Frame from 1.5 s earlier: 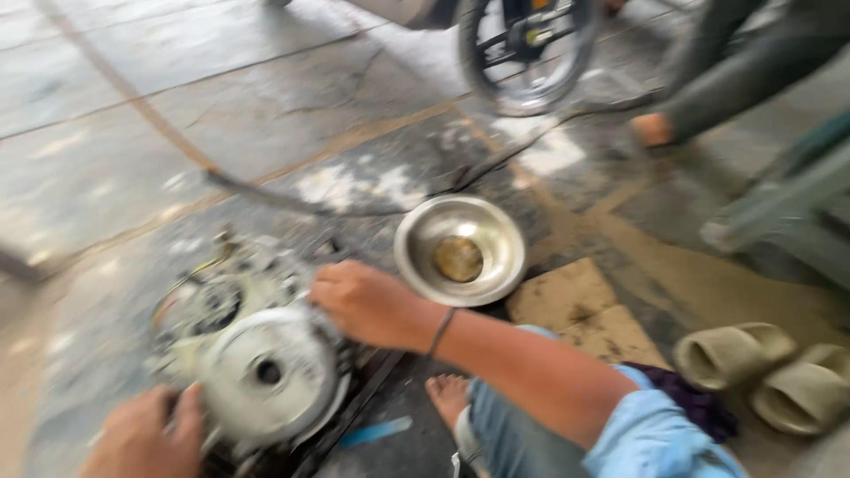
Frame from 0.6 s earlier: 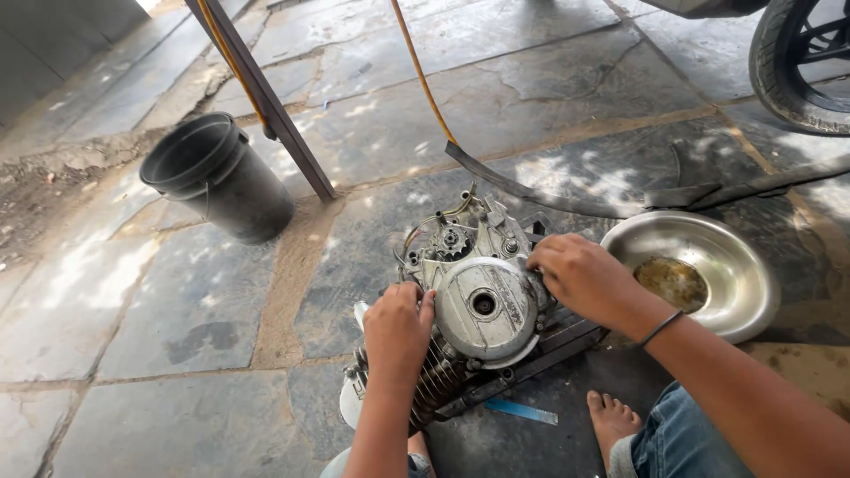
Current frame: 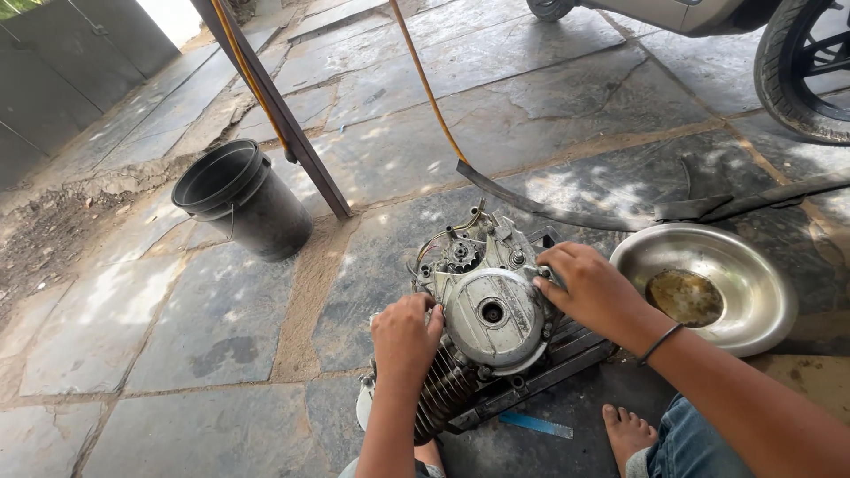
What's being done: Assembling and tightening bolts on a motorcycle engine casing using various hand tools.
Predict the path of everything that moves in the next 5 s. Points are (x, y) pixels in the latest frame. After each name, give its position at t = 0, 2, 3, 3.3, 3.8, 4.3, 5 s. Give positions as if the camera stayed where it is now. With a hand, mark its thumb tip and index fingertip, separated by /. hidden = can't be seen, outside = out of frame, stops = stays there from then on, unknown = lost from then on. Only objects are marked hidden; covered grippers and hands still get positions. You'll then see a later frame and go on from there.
right hand: (537, 283)/(539, 264) (549, 262)/(562, 260) (542, 282)/(554, 271) (539, 284)/(541, 268) (561, 280)/(562, 270) (560, 280)/(558, 270) (552, 285)/(553, 273)

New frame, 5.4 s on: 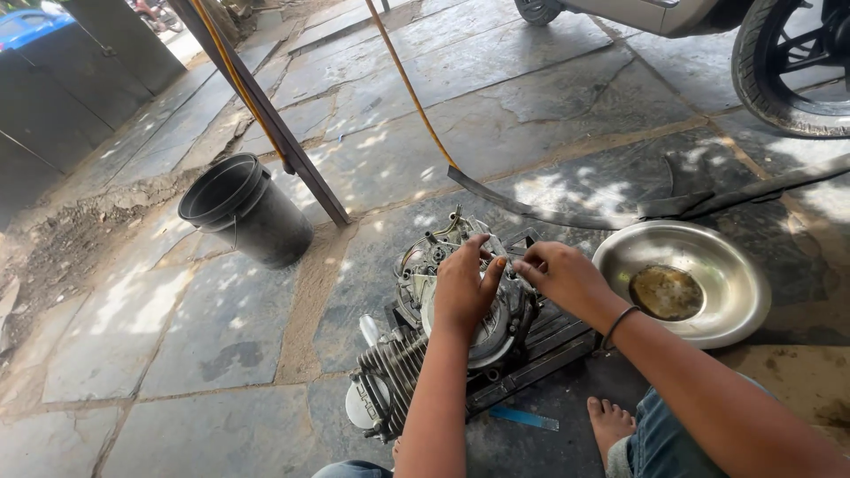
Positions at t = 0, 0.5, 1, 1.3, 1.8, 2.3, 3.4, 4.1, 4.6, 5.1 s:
small metal socket wrench: (521, 263) (516, 271) hidden hidden hidden (532, 279) hidden hidden hidden hidden
left hand: (506, 257)/(486, 238) (506, 257)/(485, 239) (505, 255)/(483, 237) (505, 256)/(484, 238) (509, 272)/(490, 258) (504, 346)/(490, 327) (509, 335)/(496, 316) stops
right hand: (516, 267)/(526, 263) (518, 275)/(510, 263) (515, 275)/(512, 265) (521, 277)/(511, 266) (512, 277)/(513, 269) (519, 279)/(527, 278) (502, 276)/(513, 269) stops

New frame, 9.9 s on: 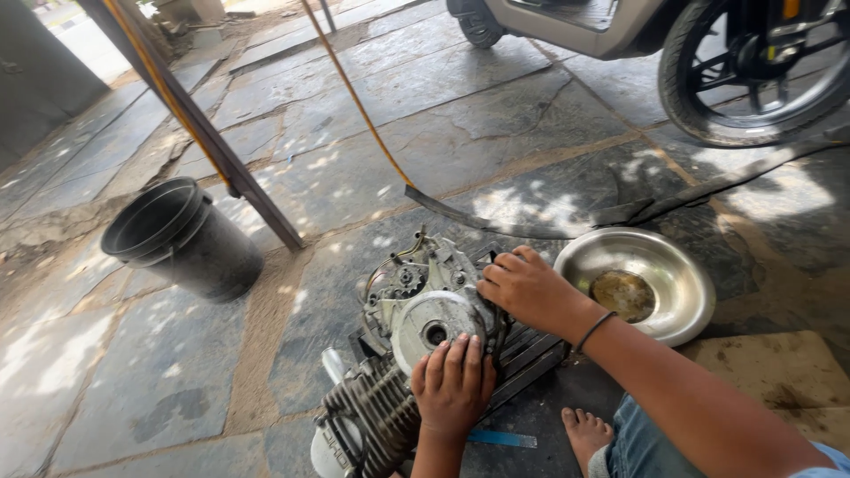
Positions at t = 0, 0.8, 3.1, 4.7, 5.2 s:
right hand: (494, 294)/(481, 285) (488, 308)/(493, 302) (466, 293)/(473, 297) (518, 313)/(517, 301) outside/(538, 440)

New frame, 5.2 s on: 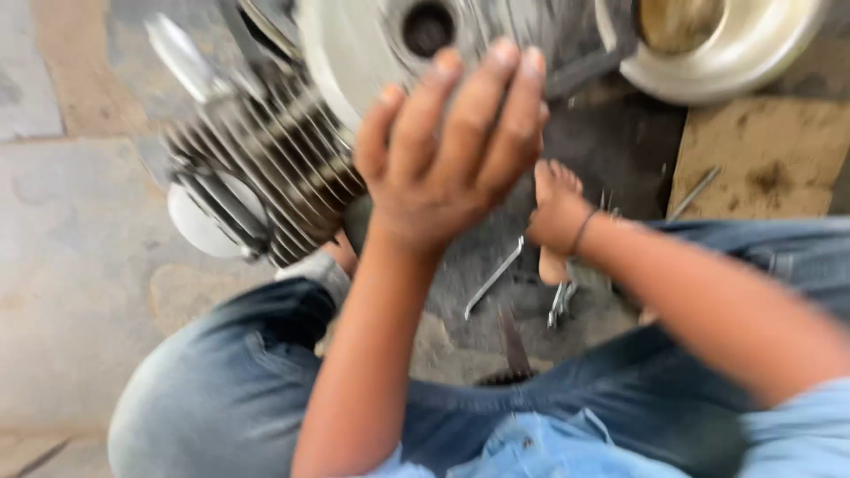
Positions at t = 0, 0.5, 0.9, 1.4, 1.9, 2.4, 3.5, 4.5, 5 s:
long silver ring spanner: (494, 278) (486, 292) (479, 304) (518, 265) (801, 127) outside outside (576, 68) (578, 55)
left hand: (511, 114)/(530, 57) (522, 176)/(514, 126) unknown
right hand: (528, 220)/(534, 171) (516, 305)/(511, 294) (515, 298)/(515, 289) (590, 264)/(571, 256) (755, 187)/(715, 184) outside outside (519, 62)/outside (517, 82)/(554, 18)

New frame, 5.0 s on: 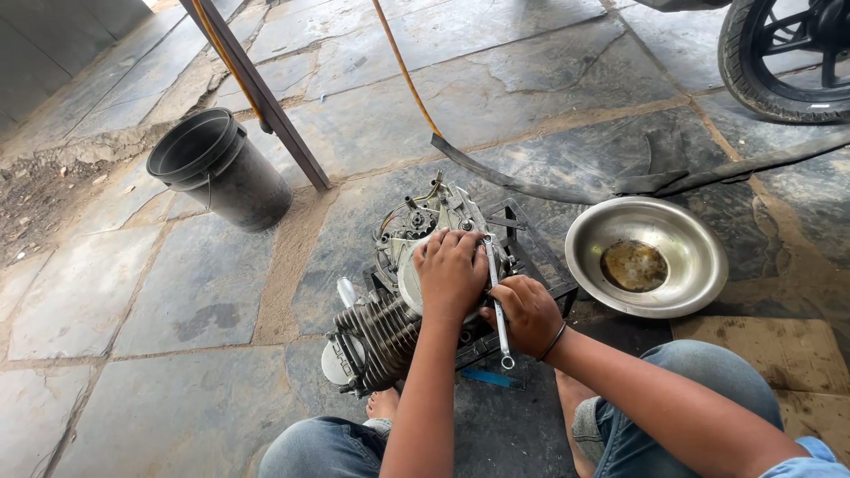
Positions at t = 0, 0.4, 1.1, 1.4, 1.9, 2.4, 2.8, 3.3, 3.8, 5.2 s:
long silver ring spanner: (498, 303) (481, 305) (449, 282) (435, 273) (541, 221) (551, 231) (498, 308) (524, 260) (553, 225) (513, 320)
left hand: (481, 250)/(478, 236) (479, 250)/(483, 236) (444, 242)/(448, 231) (383, 236)/(394, 221) (459, 230)/(453, 218) (467, 238)/(458, 232) stops
right hand: (483, 311)/(493, 291) (488, 310)/(482, 292) (452, 277)/(462, 267) (435, 267)/(441, 260) (538, 203)/(534, 232) (503, 241)/(523, 237) (488, 277)/(484, 284) (523, 242)/(514, 266) (491, 235)/(518, 241) (480, 269)/(481, 290)

